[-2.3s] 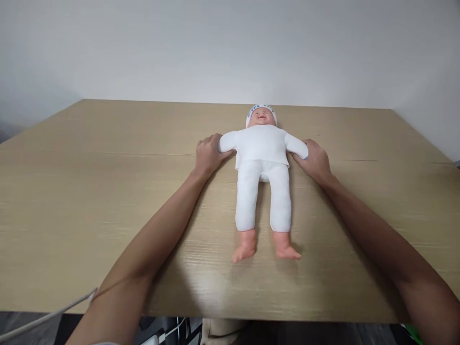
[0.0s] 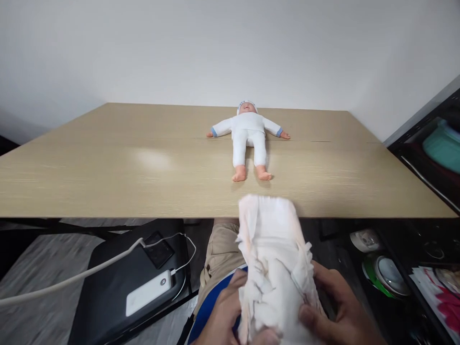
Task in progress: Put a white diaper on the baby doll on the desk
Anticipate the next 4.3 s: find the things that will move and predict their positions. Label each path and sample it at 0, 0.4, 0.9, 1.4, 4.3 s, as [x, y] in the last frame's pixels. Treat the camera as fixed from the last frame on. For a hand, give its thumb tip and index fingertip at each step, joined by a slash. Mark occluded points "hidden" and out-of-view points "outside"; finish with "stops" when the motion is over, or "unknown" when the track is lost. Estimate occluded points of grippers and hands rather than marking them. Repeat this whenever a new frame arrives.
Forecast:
white diaper with orange print: [275, 273] [256, 221] [253, 224] [249, 223] [244, 159]
left hand: [276, 344]/[273, 298] [250, 220]/[251, 224] [245, 233]/[247, 233] [224, 218]/[227, 213] [238, 153]/[243, 145]
right hand: [299, 312]/[291, 267] [265, 216]/[269, 219] [270, 203]/[272, 193] [239, 206]/[240, 186] unknown

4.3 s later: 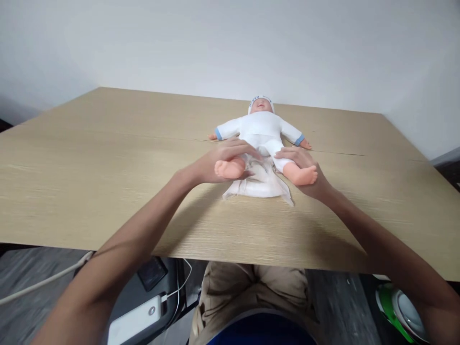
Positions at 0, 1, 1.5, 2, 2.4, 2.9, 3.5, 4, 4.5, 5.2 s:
baby doll in white clothes: [262, 135] [261, 138] [258, 156] stops
white diaper with orange print: [259, 179] [259, 179] [261, 163] [259, 138] [258, 156] [258, 161] [259, 163] [258, 170] stops
left hand: [253, 175]/[260, 163] [237, 191]/[248, 183] [245, 155]/[244, 157] [252, 115]/[244, 127] [251, 129]/[243, 143] [245, 136]/[241, 140] [260, 134]/[261, 127] [280, 159]/[278, 148] [279, 161]/[277, 148] [278, 161]/[275, 143]

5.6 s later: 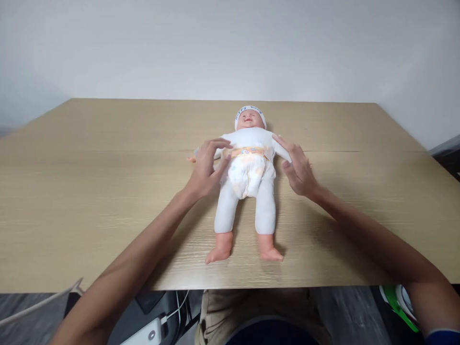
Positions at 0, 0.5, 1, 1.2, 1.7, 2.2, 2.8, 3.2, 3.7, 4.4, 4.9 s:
left hand: [231, 156]/[232, 149] [215, 177]/[204, 178] [211, 168]/[202, 180] [211, 158]/[206, 170] [219, 150]/[210, 164] [229, 138]/[233, 157] [228, 152]/[225, 146] [239, 212]/[238, 215] [246, 196]/[235, 202] [239, 195]/[226, 188] [242, 196]/[239, 189]
right hand: [280, 162]/[269, 139] [226, 156]/[221, 142] [221, 175]/[228, 181] [223, 176]/[231, 182] [227, 157]/[225, 157] [230, 154]/[245, 157] [245, 152]/[242, 144] [259, 226]/[252, 231] [260, 201]/[259, 197] [261, 195]/[271, 186] [256, 197]/[261, 199]

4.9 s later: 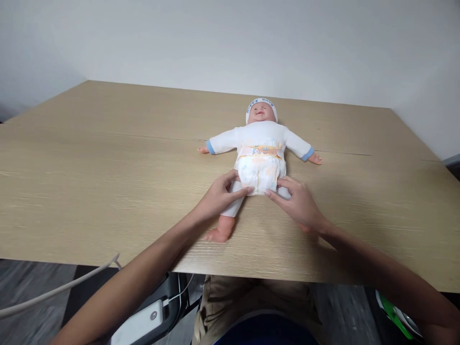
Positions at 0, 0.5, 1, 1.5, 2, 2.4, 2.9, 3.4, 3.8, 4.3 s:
baby doll in white clothes: [260, 160] [260, 161] [260, 160] [260, 160] [261, 160] [261, 159] [271, 180] outside outside outside
white diaper with orange print: [259, 170] [260, 171] [259, 171] [260, 171] [261, 171] [260, 171] [273, 191] outside outside outside
left hand: [253, 189]/[250, 182] [256, 189]/[256, 185] [251, 180]/[255, 177] [248, 180]/[239, 187] [225, 160]/[220, 157] [237, 146]/[226, 141] [239, 159]/[228, 159] outside outside/[229, 334] outside
right hand: [267, 191]/[271, 194] [267, 189]/[273, 193] [269, 187]/[271, 186] [272, 186]/[278, 187] [301, 175]/[304, 167] [288, 153]/[290, 144] [295, 160]/[294, 152] [326, 332]/[299, 298] [302, 301]/[292, 285] [309, 301]/[305, 299]

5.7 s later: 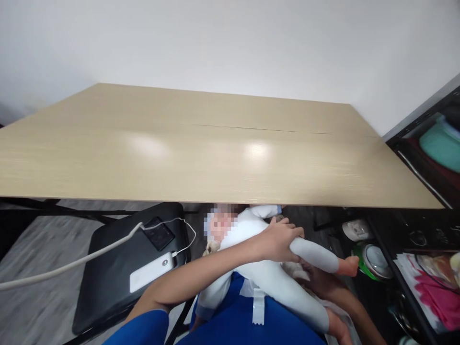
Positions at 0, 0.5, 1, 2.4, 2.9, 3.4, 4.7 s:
baby doll in white clothes: [267, 261] [257, 264] [256, 266] [255, 268] [255, 268] [253, 268] [275, 288]
white diaper with orange print: [304, 259] [288, 234] [285, 233] [268, 224] [274, 226] [266, 225] hidden
left hand: [302, 262]/[301, 242] [298, 290]/[295, 260] [299, 298]/[291, 265] [301, 298]/[290, 264] [299, 296]/[288, 266] [300, 296]/[292, 266] [205, 280]/[200, 251]

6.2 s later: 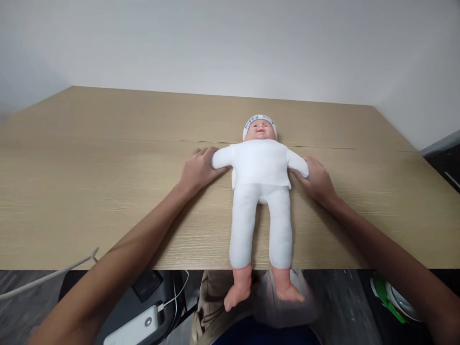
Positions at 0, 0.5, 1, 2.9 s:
baby doll in white clothes: [261, 184] [257, 151] [255, 146] [256, 137]
left hand: [229, 166]/[218, 155] [231, 139]/[219, 132] [229, 136]/[219, 128] unknown
right hand: [292, 169]/[296, 164] [282, 141]/[287, 137] [280, 139]/[286, 131] [292, 260]/[293, 255]

